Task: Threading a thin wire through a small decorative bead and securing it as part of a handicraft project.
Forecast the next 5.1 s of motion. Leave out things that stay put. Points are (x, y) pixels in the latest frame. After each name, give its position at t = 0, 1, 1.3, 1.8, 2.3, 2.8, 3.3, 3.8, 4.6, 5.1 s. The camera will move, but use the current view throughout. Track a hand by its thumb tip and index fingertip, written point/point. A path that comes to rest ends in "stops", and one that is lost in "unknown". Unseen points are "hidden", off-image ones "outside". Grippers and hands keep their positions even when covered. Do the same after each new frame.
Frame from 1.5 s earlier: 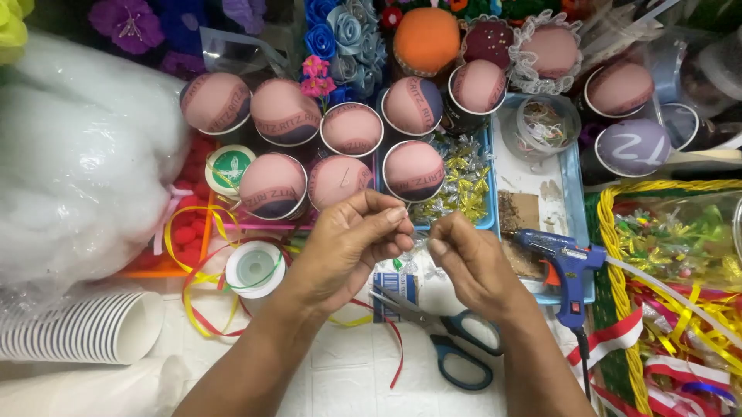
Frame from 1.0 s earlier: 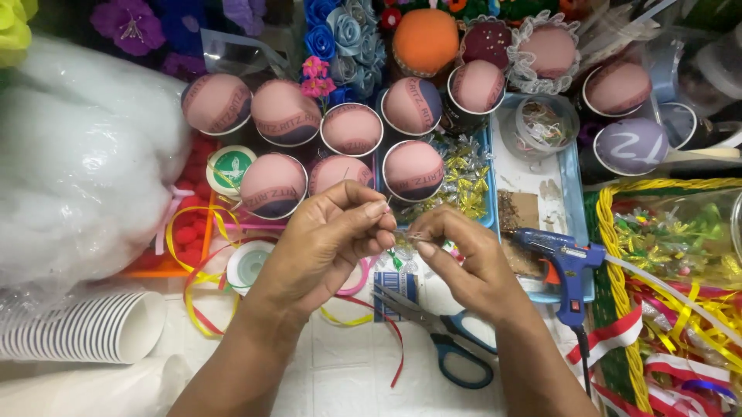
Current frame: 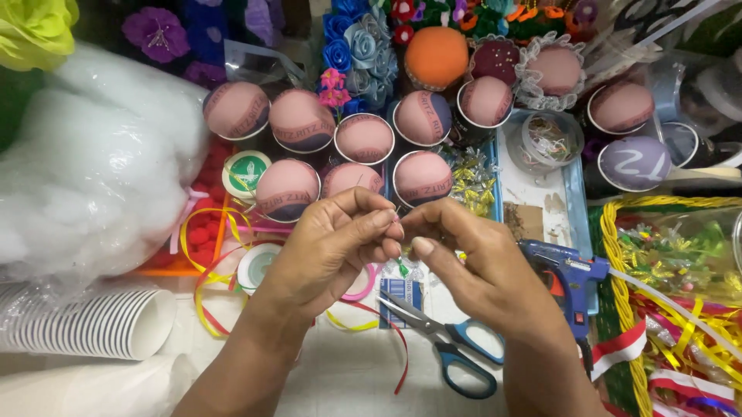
thin needle with wire-like thread: (401, 212) (415, 218) (411, 212) (411, 203) (409, 202) (408, 206) (407, 206) (408, 208) stops
left hand: (389, 217)/(388, 211) (390, 208)/(396, 211) (394, 210)/(400, 209) (396, 210)/(405, 200) (394, 207)/(403, 205) (393, 208)/(403, 211) (395, 209)/(405, 206) (396, 210)/(402, 207) stops
right hand: (418, 242)/(403, 231) (436, 224)/(424, 219) (431, 219)/(423, 210) (431, 214)/(421, 208) (428, 214)/(414, 210) (430, 214)/(418, 210) (427, 215)/(417, 211) (426, 216)/(418, 210) (414, 215)/(417, 229) (414, 217)/(415, 229)

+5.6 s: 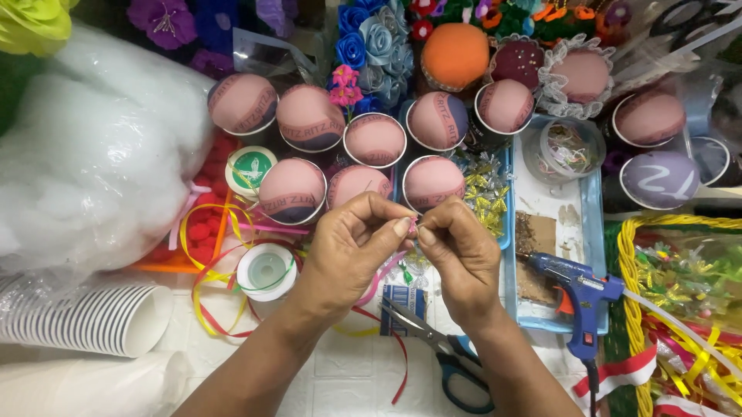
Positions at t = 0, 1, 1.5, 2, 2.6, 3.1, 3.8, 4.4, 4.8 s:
small pink bead: (412, 227) (388, 207) (325, 181) (323, 203) (322, 210) (319, 216) (317, 194) (306, 179) (300, 174)
thin needle with wire-like thread: (417, 224) (398, 211) (321, 178) (319, 197) (318, 203) (316, 209) (315, 190) (313, 174) (307, 168)
left hand: (409, 223)/(413, 215) (380, 204)/(388, 197) (315, 180)/(321, 179) (314, 203)/(324, 194) (312, 208)/(322, 203) (310, 214)/(324, 207) (307, 192)/(320, 187) (298, 182)/(305, 173) (294, 176)/(297, 171)
right hand: (427, 227)/(421, 241) (444, 217)/(406, 199) outside (474, 381)/(419, 318) (404, 245)/(408, 257) (434, 234)/(419, 225) (366, 282)/(345, 275) (380, 252)/(371, 259) (390, 242)/(376, 240)

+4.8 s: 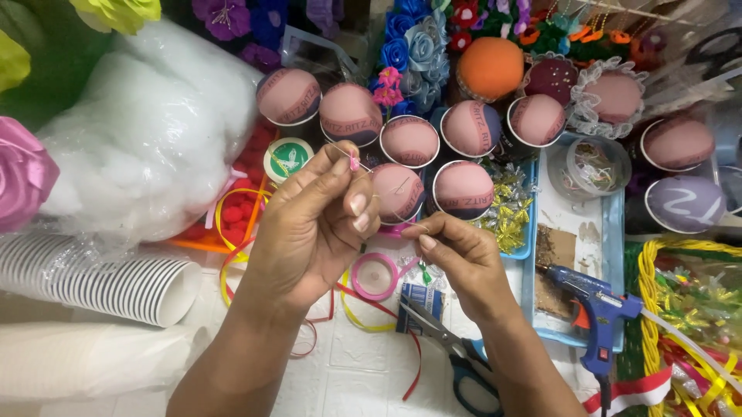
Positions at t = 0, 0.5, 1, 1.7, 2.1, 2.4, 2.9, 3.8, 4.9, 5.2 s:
small pink bead: (354, 163) (342, 153) (419, 196) (482, 282) (404, 187) stops
thin needle with wire-like thread: (354, 160) (344, 153) (423, 198) (411, 191) (404, 186) (405, 182) (402, 177) (409, 197) stops
left hand: (348, 165)/(351, 160) (337, 156)/(338, 147) (414, 195)/(418, 190) (475, 274)/(484, 276) (398, 183)/(401, 187) (401, 181)/(404, 184) (396, 180)/(397, 178) stops
right hand: (421, 240)/(406, 236) (445, 235)/(439, 243) (518, 207)/(510, 210) (475, 267)/(448, 239) (436, 270)/(432, 291) (439, 261)/(436, 286) (434, 268)/(429, 279) (439, 255)/(436, 262) (435, 244)/(428, 221) (445, 244)/(436, 250)

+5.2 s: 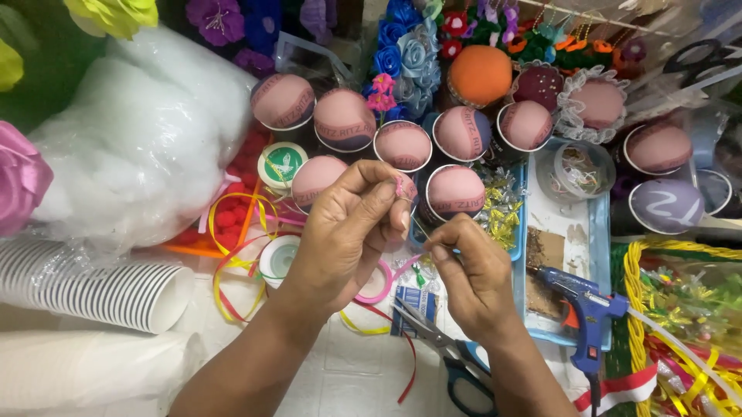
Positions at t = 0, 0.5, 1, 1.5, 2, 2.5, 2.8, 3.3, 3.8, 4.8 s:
small pink bead: (400, 188) (349, 161) (348, 159) (347, 157) (460, 248) (411, 205) (407, 194) (411, 193) (438, 224) (436, 219)
thin needle with wire-like thread: (405, 195) (347, 159) (344, 155) (344, 153) (470, 240) (421, 220) (413, 211) (421, 222) (443, 233) (448, 236)
left hand: (392, 188)/(394, 181) (345, 161)/(345, 159) (342, 156)/(345, 154) (342, 157)/(344, 155) (455, 243)/(460, 239) (404, 195)/(414, 192) (400, 192)/(409, 187) (405, 191)/(410, 189) (428, 220)/(435, 216) (428, 220)/(434, 217)
right hand: (439, 246)/(430, 252) (461, 248)/(456, 253) (468, 250)/(461, 258) (470, 254)/(461, 261) (520, 221)/(510, 204) (452, 226)/(441, 227) (438, 257)/(436, 265) (458, 260)/(451, 278) (458, 238)/(445, 250) (473, 238)/(463, 241)

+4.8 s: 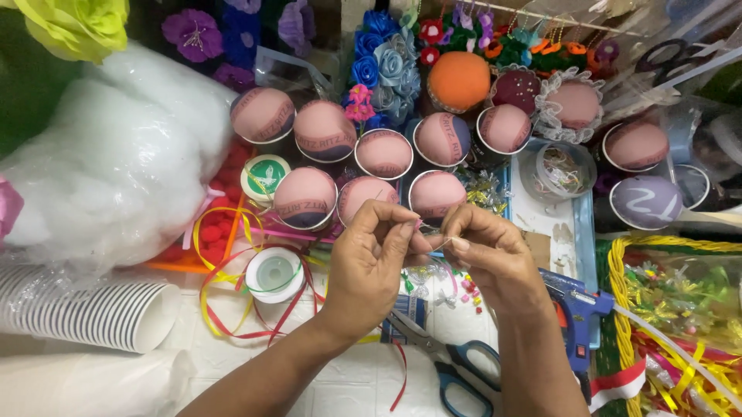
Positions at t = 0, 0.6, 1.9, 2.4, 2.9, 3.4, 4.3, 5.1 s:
small pink bead: (417, 224) (411, 216) (410, 214) (394, 201) (393, 200) (391, 198) (387, 196) (352, 181)
thin needle with wire-like thread: (430, 240) (425, 234) (424, 234) (415, 228) (416, 228) (413, 228) (410, 230) (391, 224)
left hand: (409, 225)/(415, 222) (403, 216)/(409, 212) (405, 213)/(411, 209) (387, 201)/(392, 198) (385, 199)/(390, 195) (383, 198)/(388, 193) (377, 194)/(384, 190) (343, 175)/(349, 173)
right hand: (455, 241)/(445, 244) (452, 224)/(443, 236) (443, 225)/(435, 242) (446, 229)/(441, 242) (439, 237)/(437, 238) (438, 234)/(429, 217) (436, 237)/(429, 247) (458, 252)/(447, 265)

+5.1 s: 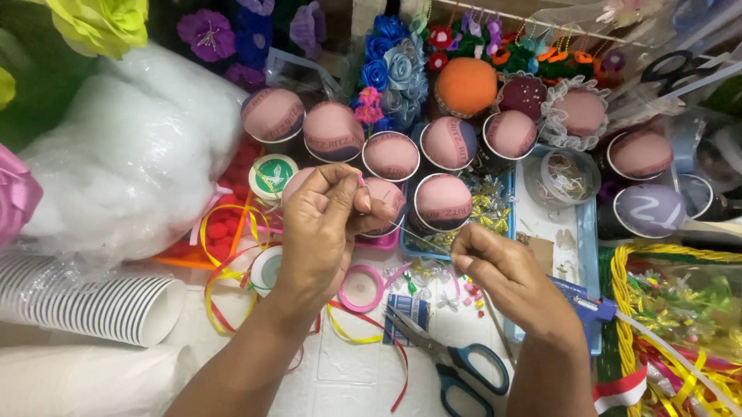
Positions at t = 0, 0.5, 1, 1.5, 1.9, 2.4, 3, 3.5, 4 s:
small pink bead: (361, 181) (431, 231) (446, 240) (439, 236) (429, 229) (433, 230) (439, 237) (445, 245) (444, 244)
thin needle with wire-like thread: (398, 225) (443, 232) (451, 236) (461, 253) (545, 273) (494, 242) (449, 242) stops
left hand: (352, 175)/(358, 173) (426, 227)/(430, 225) (440, 242)/(441, 239) (434, 234)/(438, 233) (421, 223)/(428, 224) (426, 228)/(432, 223) (433, 233)/(437, 233) (438, 245)/(441, 239) (438, 247)/(437, 237)
right hand: (464, 254)/(452, 267) (480, 250)/(474, 239) (451, 250)/(447, 243) (488, 262)/(495, 261) (655, 282)/(664, 281) (521, 242)/(512, 240) (461, 251)/(459, 242) (468, 245)/(459, 237) (460, 251)/(447, 243)

